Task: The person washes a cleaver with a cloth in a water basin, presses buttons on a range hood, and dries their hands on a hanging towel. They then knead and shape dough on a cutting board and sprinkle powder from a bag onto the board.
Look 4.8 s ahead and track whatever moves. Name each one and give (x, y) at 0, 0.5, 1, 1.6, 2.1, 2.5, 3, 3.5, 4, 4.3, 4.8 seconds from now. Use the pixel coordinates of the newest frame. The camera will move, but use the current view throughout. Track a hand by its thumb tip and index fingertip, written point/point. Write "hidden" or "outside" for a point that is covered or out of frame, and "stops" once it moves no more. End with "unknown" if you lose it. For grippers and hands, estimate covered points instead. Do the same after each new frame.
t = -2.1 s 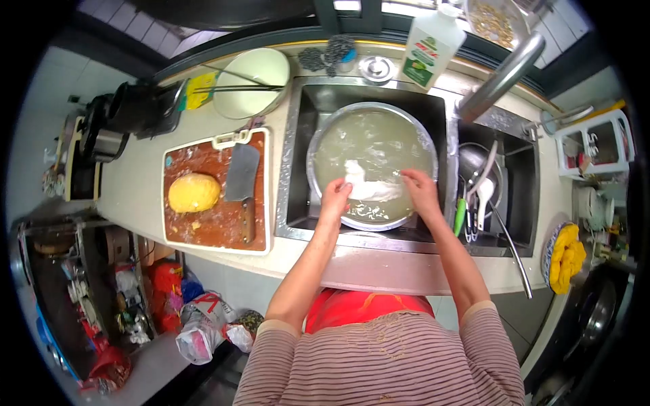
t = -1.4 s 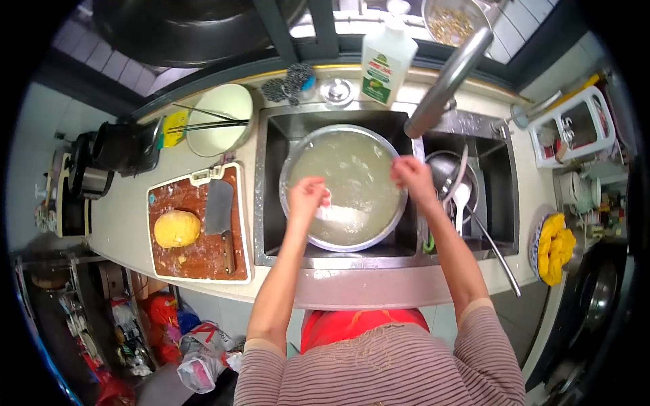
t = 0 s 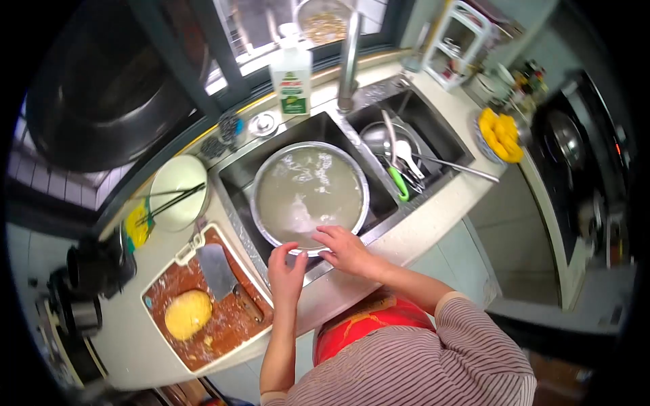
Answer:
coral red hand towel: hidden hidden hidden hidden hidden hidden (581, 333) (580, 335) (578, 341) (577, 343) (579, 348)
left hand: (303, 254)/(296, 248) (303, 238)/(297, 230) (413, 205)/(412, 199) (522, 350)/(520, 349) (533, 367)/(532, 367) (546, 379)/(545, 378) (561, 365)/(562, 355) (567, 348)/(568, 345) (563, 355)/(561, 354) (560, 357)/(559, 355) (561, 361)/(560, 359)
right hand: (323, 250)/(317, 234) (344, 231)/(339, 219) (453, 260)/(449, 251) (498, 376)/(498, 374) (521, 384)/(520, 382) (541, 381)/(541, 379) (564, 359)/(565, 356) (576, 358)/(575, 352) (571, 356)/(575, 351) (571, 358)/(572, 358) (569, 360)/(570, 360)

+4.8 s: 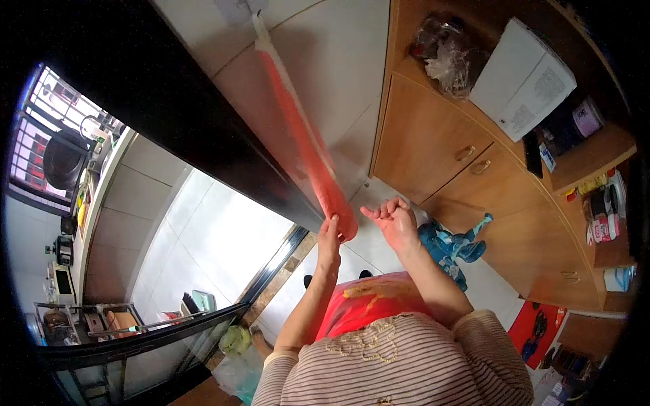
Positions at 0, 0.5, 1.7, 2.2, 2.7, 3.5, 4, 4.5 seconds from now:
coral red hand towel: (307, 142) (313, 148) (305, 134) (305, 134) (305, 134) (305, 134) (296, 130) (312, 133)
left hand: (334, 217)/(341, 215) (343, 218)/(349, 218) (336, 238)/(327, 239) (332, 238)/(325, 238) (335, 246)/(326, 243) (333, 249)/(325, 247) (319, 191)/(317, 187) (343, 191)/(343, 189)
right hand: (385, 211)/(392, 210) (388, 206)/(397, 212) (381, 213)/(389, 215) (384, 213)/(387, 211) (383, 217)/(389, 219) (382, 219)/(389, 222) (379, 209)/(386, 210) (353, 196)/(349, 191)

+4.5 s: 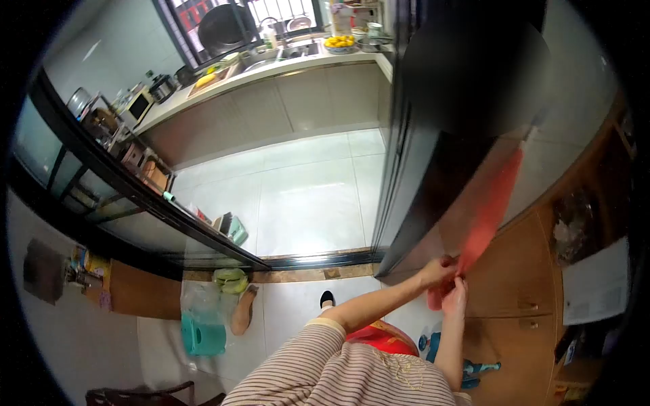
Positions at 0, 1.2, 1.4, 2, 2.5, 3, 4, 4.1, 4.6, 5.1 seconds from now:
left hand: (456, 266)/(454, 264) (270, 151)/(275, 151) (253, 111)/(258, 112) (228, 81)/(230, 81) (235, 60)/(237, 61) (214, 68)/(213, 68) (203, 79)/(203, 81) (203, 78)/(203, 80) (198, 81)/(198, 78) (198, 80)/(199, 80)
right hand: (457, 275)/(456, 269) (288, 133)/(289, 134) (239, 100)/(237, 101) (221, 74)/(220, 75) (241, 54)/(241, 55) (232, 64)/(232, 65) (208, 73)/(209, 73) (206, 74)/(208, 75) stops

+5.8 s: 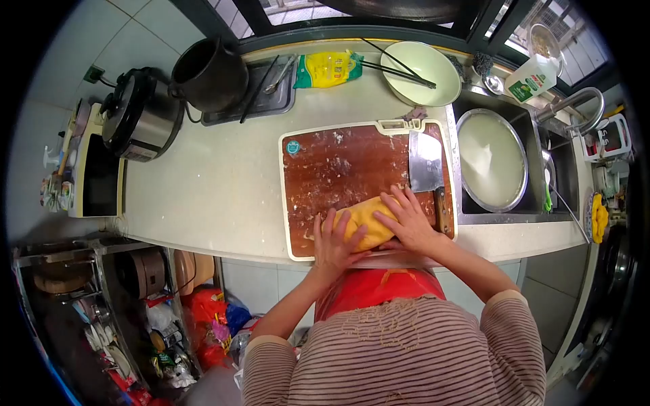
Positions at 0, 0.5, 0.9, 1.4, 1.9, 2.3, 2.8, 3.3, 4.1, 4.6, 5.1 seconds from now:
yellow dough: (367, 223) (354, 178) (348, 202) (346, 201) (344, 184) (337, 184) (346, 206) (352, 220) (355, 228) stops
left hand: (368, 253)/(362, 223) (350, 199)/(337, 168) (333, 216)/(312, 187) (315, 207)/(314, 192) (338, 208)/(331, 172) (325, 175)/(326, 175) (338, 211)/(325, 192) (345, 231)/(340, 207) (349, 182)/(357, 160) (361, 205)/(359, 180) (367, 221)/(370, 195)
right hand: (384, 243)/(377, 212) (373, 197)/(364, 157) (369, 207)/(367, 164) (372, 198)/(373, 174) (357, 208)/(347, 166) (343, 183)/(352, 163) (355, 224)/(356, 194) (356, 232)/(354, 202) (376, 188)/(372, 177) (434, 189)/(433, 183) (389, 150)/(389, 143)

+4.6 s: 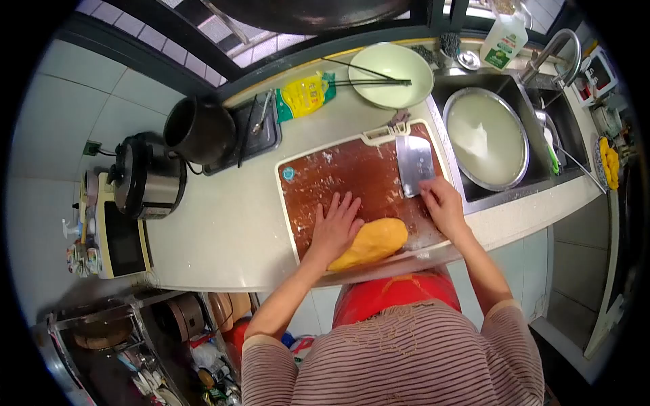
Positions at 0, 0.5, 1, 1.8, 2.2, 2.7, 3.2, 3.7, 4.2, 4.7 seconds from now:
yellow and green starch bag: (306, 95) (306, 95) (292, 92) (356, 159) (385, 160) (387, 150) (378, 161) (346, 165) (353, 151) (377, 137)
left hand: (361, 223)/(355, 199) (370, 237)/(368, 211) (341, 213)/(338, 188) (371, 186)/(374, 169) (337, 179)/(332, 167) (352, 176)/(343, 157) (351, 175)/(347, 167) (316, 184)/(317, 175) (324, 175)/(323, 167) (352, 160)/(350, 152)
right hand: (427, 191)/(425, 185) (372, 166)/(372, 159) (300, 98)/(307, 98) (383, 180)/(390, 159) (418, 158)/(418, 147) (422, 149)/(419, 137) (415, 159)/(409, 144) (375, 166)/(373, 157) (383, 144)/(381, 142) (411, 133)/(407, 125)

